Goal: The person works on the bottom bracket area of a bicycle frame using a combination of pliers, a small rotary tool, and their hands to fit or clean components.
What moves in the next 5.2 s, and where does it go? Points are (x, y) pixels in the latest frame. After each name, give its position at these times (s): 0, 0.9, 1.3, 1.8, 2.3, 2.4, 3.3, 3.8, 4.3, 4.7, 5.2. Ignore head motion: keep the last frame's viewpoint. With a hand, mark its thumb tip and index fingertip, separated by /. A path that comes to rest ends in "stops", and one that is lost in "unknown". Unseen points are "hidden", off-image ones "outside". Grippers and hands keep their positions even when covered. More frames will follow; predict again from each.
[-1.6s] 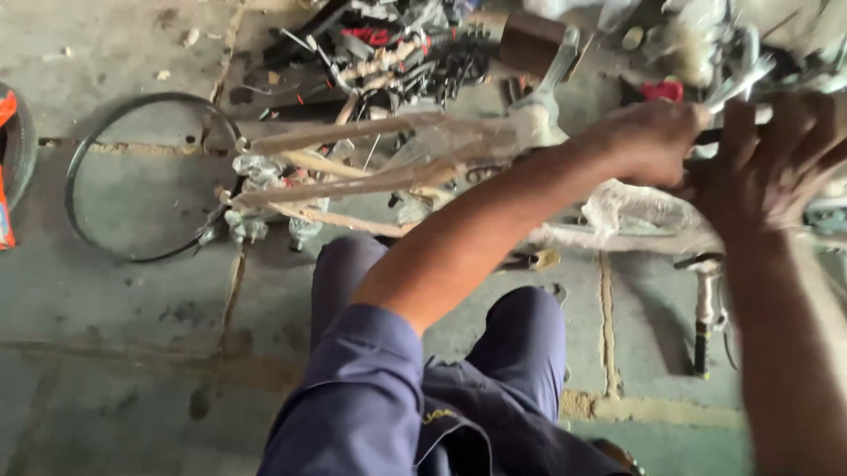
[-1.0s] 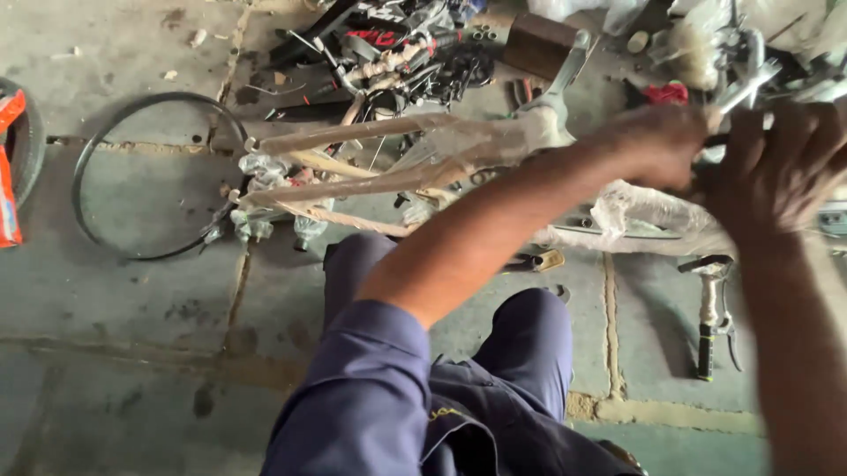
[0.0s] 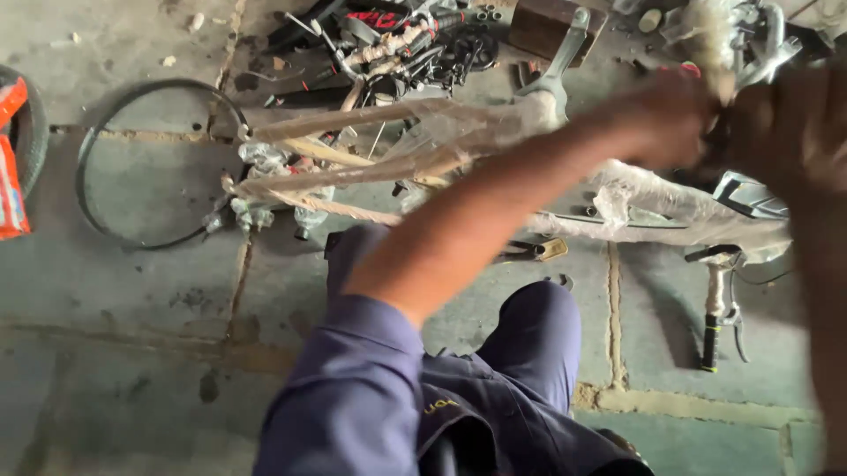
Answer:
red pliers with black handles: (648, 143) (615, 136) (625, 161) (630, 163) (648, 144) (628, 162) (606, 116) (627, 141) (642, 173) (630, 139) (614, 127)
left hand: (694, 155)/(696, 131) (690, 168)/(705, 101) (661, 186)/(668, 161) (664, 185)/(666, 162) (697, 196)/(705, 155) (675, 206)/(682, 163) (694, 142)/(695, 104) (707, 178)/(706, 132) (704, 229)/(690, 176) (715, 184)/(703, 150) (712, 168)/(706, 123)
right hand: (693, 141)/(735, 126) (672, 129)/(705, 72) (665, 161)/(713, 134) (678, 141)/(731, 136) (683, 138)/(740, 134) (672, 145)/(730, 141) (661, 152)/(731, 121) (677, 124)/(735, 94) (692, 154)/(719, 147) (713, 137)/(722, 126) (685, 118)/(709, 78)

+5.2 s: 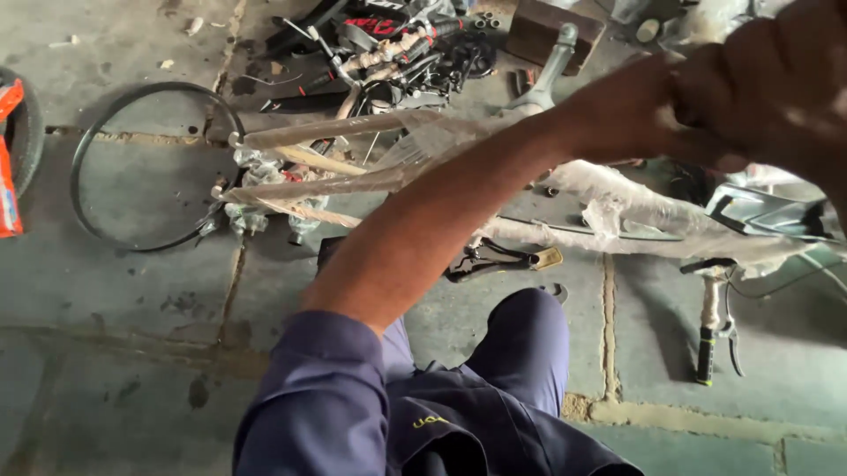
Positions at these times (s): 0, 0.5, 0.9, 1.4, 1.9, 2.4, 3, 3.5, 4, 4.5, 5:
red pliers with black handles: (619, 127) (618, 125) (654, 163) (631, 171) (661, 108) (624, 105) (624, 100) (636, 106) (636, 127) (630, 125) (654, 164)
left hand: (722, 172)/(717, 123) (711, 178)/(702, 135) (723, 232)/(702, 178) (693, 232)/(682, 191) (732, 130)/(696, 122) (729, 37)/(722, 35) (674, 58)/(649, 73) (688, 128)/(707, 64) (712, 170)/(716, 120) (712, 173)/(708, 141) (715, 224)/(691, 182)
right hand: (695, 117)/(721, 75) (702, 130)/(736, 93) (702, 167)/(751, 151) (710, 159)/(730, 153) (714, 136)/(774, 71) (698, 106)/(745, 57) (680, 114)/(712, 73) (691, 116)/(754, 45) (709, 84)/(718, 37) (698, 77)/(698, 36) (723, 137)/(749, 132)

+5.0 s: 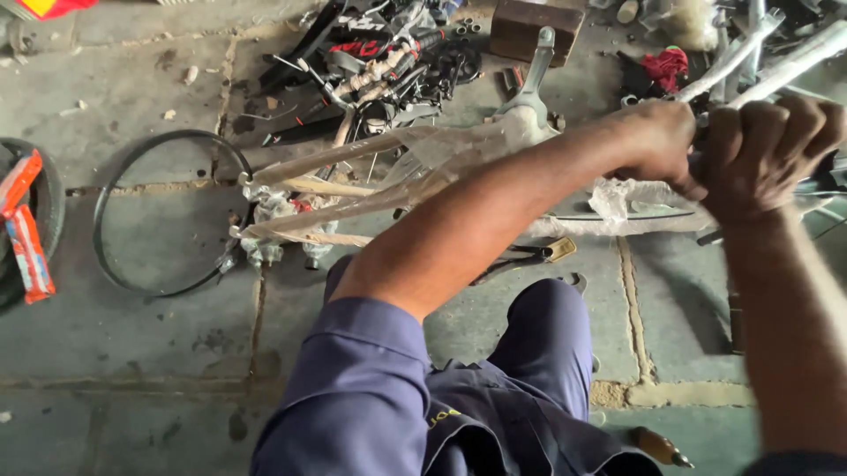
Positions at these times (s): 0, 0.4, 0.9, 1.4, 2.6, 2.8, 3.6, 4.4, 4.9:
red pliers with black handles: (635, 148) (607, 121) (594, 115) (632, 167) (624, 124) (599, 131) (418, 191) (380, 173) (356, 195)
plastic-wrapped bicycle frame: (519, 140) (519, 140) (519, 140) (519, 140) (519, 140) (519, 140) (516, 147) (474, 129) (460, 131)
left hand: (704, 199)/(675, 160) (707, 152)/(701, 126) (696, 148)/(696, 109) (689, 220)/(668, 175) (710, 146)/(679, 130) (672, 99)/(685, 102) (436, 153)/(452, 159) (381, 132)/(423, 141) (370, 146)/(404, 170)
right hand: (697, 114)/(722, 107) (673, 86)/(694, 60) (664, 69)/(661, 35) (696, 145)/(717, 133) (676, 117)/(719, 63) (619, 177)/(656, 145) (582, 179)/(607, 165) (582, 168)/(613, 144) (599, 433)/(605, 432)

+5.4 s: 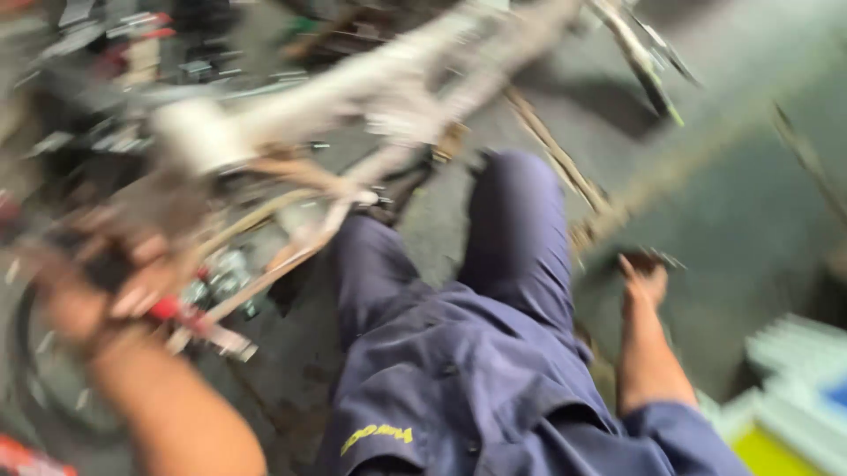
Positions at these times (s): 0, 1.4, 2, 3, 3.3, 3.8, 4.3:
red pliers with black handles: (132, 291) (105, 282) (101, 282) (131, 291) (149, 293) (142, 288) (59, 317)
small dark bottle-shaped tool with pointed tip: (647, 262) (152, 221) (102, 266) (691, 230) (686, 253) (674, 307) (655, 395)
plastic-wrapped bicycle frame: (205, 139) outside outside (201, 158) (226, 150) (226, 141) (229, 161)
left hand: (65, 236)/(160, 219) (23, 254)/(110, 212) (19, 256)/(110, 213) (34, 265)/(118, 219) (39, 263)/(120, 214) (40, 267)/(115, 214) outside/(85, 235)
right hand: (662, 249)/(652, 233) (377, 124)/(301, 46) (383, 124)/(320, 42) (659, 199)/(688, 183) (636, 208)/(658, 198) (637, 205)/(658, 199) (633, 107)/(673, 82)

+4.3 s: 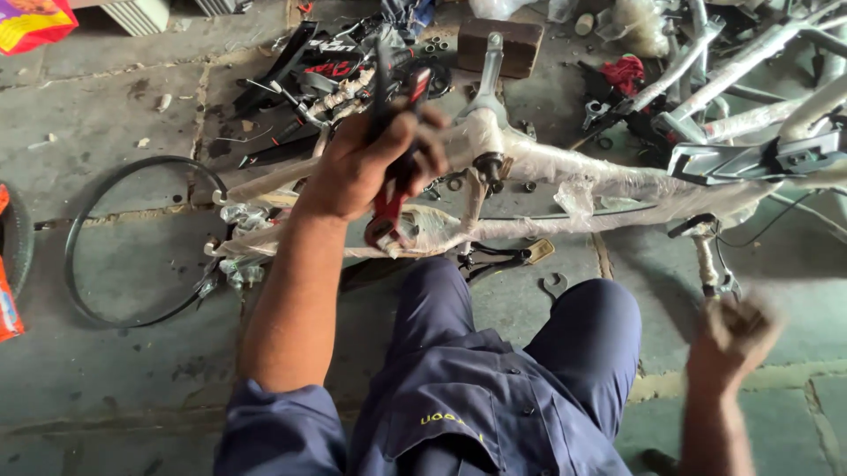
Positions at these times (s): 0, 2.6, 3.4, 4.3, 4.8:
red pliers with black handles: (397, 156) (540, 98) (533, 105) (593, 127) (557, 121)
left hand: (403, 125)/(438, 131) (584, 40)/(581, 19) (619, 108)/(606, 70) (657, 154)/(647, 129) (630, 143)/(624, 113)
right hand: (712, 301)/(748, 302) (614, 28)/outside unknown

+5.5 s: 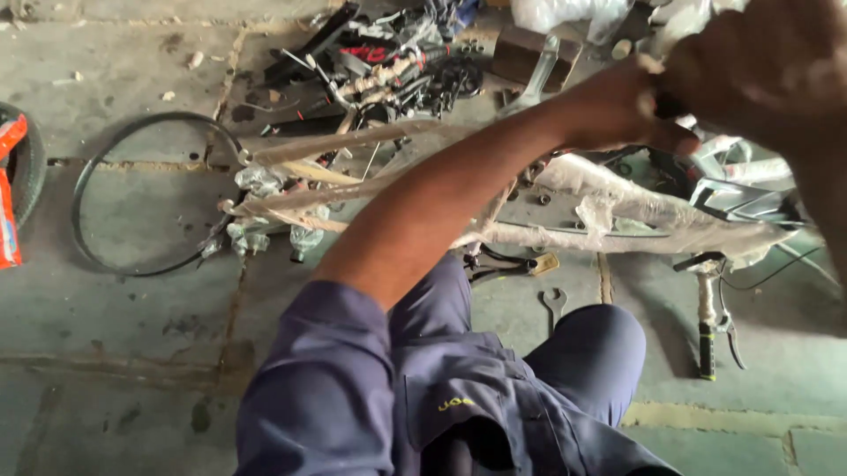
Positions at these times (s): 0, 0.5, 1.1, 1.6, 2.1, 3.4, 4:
red pliers with black handles: (609, 122) (617, 130) (613, 139) (607, 161) (618, 120) (621, 121) (615, 103)
left hand: (686, 159)/(678, 128) (695, 164)/(685, 133) (679, 172)/(678, 123) (656, 186)/(656, 150) (695, 152)/(685, 120) (672, 147)/(662, 137) (691, 111)/(684, 94)
right hand: (682, 75)/(718, 67) (686, 78)/(708, 48) (661, 116)/(684, 76) (677, 134)/(701, 127) (704, 69)/(741, 70) (669, 107)/(726, 78) (677, 58)/(675, 15)

